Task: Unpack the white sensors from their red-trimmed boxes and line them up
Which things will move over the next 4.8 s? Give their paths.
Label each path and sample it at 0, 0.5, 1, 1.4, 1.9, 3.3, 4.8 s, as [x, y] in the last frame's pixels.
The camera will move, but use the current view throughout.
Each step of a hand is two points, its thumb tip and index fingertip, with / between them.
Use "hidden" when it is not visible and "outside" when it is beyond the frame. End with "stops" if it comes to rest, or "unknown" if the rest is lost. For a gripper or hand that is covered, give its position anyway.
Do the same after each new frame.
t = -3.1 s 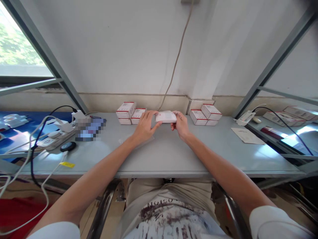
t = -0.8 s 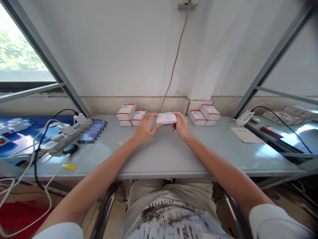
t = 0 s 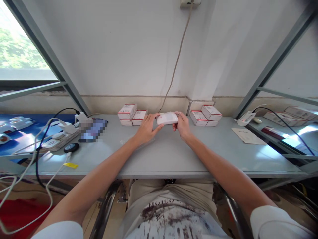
white red-trimmed box: [128, 111] [128, 111] [128, 111] [128, 111] [128, 110] [154, 118] [160, 121]
left hand: [163, 125]/[161, 115] [164, 127]/[162, 117] [161, 124]/[160, 114] [142, 114]/[137, 101] [132, 113]/[117, 104] [152, 125]/[154, 110] [166, 130]/[156, 110]
right hand: [176, 115]/[172, 115] [173, 115]/[169, 116] [175, 115]/[172, 115] [178, 115]/[175, 115] [178, 114]/[175, 115] [181, 108]/[178, 111] [170, 114]/[170, 113]

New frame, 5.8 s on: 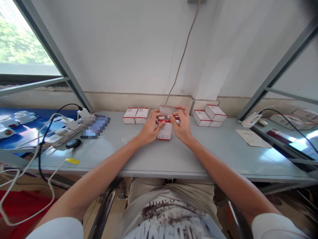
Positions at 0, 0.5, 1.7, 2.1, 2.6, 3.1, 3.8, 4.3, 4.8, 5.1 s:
left hand: [165, 122]/[164, 116] [166, 123]/[164, 116] [164, 121]/[162, 114] [162, 120]/[161, 114] [164, 124]/[163, 119] [166, 127]/[163, 122] [168, 128]/[162, 123] [168, 127]/[163, 122] [168, 127]/[163, 122] [168, 127]/[163, 117]
right hand: [171, 116]/[172, 117] [171, 116]/[174, 108] [171, 116]/[170, 121] [170, 117]/[169, 119] [169, 118]/[170, 114] stops

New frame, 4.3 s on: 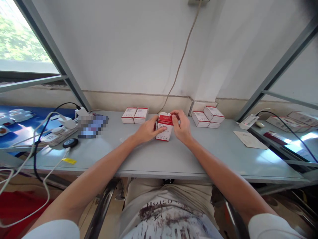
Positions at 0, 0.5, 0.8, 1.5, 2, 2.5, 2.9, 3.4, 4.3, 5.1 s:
white red-trimmed box: [164, 127] [165, 128] [164, 127] [163, 121] [159, 114] [173, 105] [199, 107] [200, 110] [203, 113] [203, 113]
left hand: [166, 128]/[161, 122] [166, 127]/[162, 122] [166, 128]/[162, 117] [163, 120]/[156, 112] [154, 109]/[146, 111] [158, 115]/[157, 111] [160, 122]/[158, 119] [159, 123]/[156, 123] [157, 130]/[153, 133] [157, 129]/[155, 128]
right hand: [173, 115]/[171, 115] [173, 115]/[171, 116] [173, 115]/[170, 116] [169, 116]/[172, 113] [162, 126]/[165, 110] [174, 115]/[179, 104] [197, 111]/[203, 107] [200, 113]/[204, 110] [172, 123]/[172, 116] [174, 122]/[175, 116]

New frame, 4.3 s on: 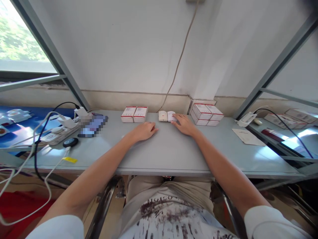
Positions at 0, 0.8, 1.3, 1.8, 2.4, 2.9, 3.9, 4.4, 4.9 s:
white sensor: [171, 116] [172, 122] [173, 122] [174, 123] [173, 123] [174, 125] [169, 122] [168, 120] [162, 122]
clear plastic bag: hidden hidden hidden hidden [153, 135] [155, 133] [157, 128] [160, 126] [157, 132]
left hand: [157, 129]/[152, 132] [157, 128]/[155, 127] [160, 131]/[161, 129] [156, 128]/[155, 130] [160, 127]/[160, 129] [159, 124]/[160, 126] [158, 119]/[160, 120] [166, 122]/[164, 116] [160, 113]/[168, 121]
right hand: [172, 122]/[172, 115] [173, 120]/[175, 115] [175, 120]/[177, 117] [171, 126]/[176, 117] [174, 121]/[175, 119] [173, 121]/[175, 122] [164, 130]/[166, 119] [166, 119]/[169, 116] [167, 115]/[168, 115]

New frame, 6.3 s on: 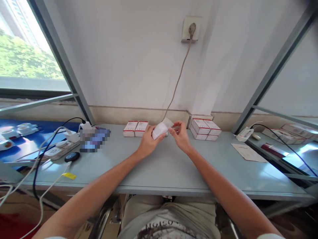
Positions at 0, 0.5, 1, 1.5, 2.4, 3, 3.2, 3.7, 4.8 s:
white sensor: [160, 131] [165, 137] [170, 130] [175, 126] [175, 126] [174, 127] [173, 127] [174, 126] [171, 131]
clear plastic bag: [162, 128] [166, 135] [171, 129] [177, 126] [177, 126] [176, 127] [175, 127] [176, 126] [173, 130]
white red-trimmed box: [142, 127] [142, 127] [142, 127] [144, 126] [148, 130] [150, 132] [150, 132] [150, 123] [158, 133]
left hand: [164, 133]/[160, 129] [167, 144]/[165, 132] [157, 133]/[155, 125] [152, 135]/[150, 127] [150, 136]/[152, 130] [153, 134]/[150, 131] [153, 135]/[148, 129] [150, 131]/[147, 118] [154, 141]/[161, 127]
right hand: [169, 128]/[173, 126] [167, 130]/[168, 138] [180, 122]/[178, 130] [185, 121]/[183, 128] [185, 121]/[182, 128] [184, 121]/[181, 127] [183, 121]/[180, 128] [185, 120]/[182, 127] [178, 125]/[177, 131]

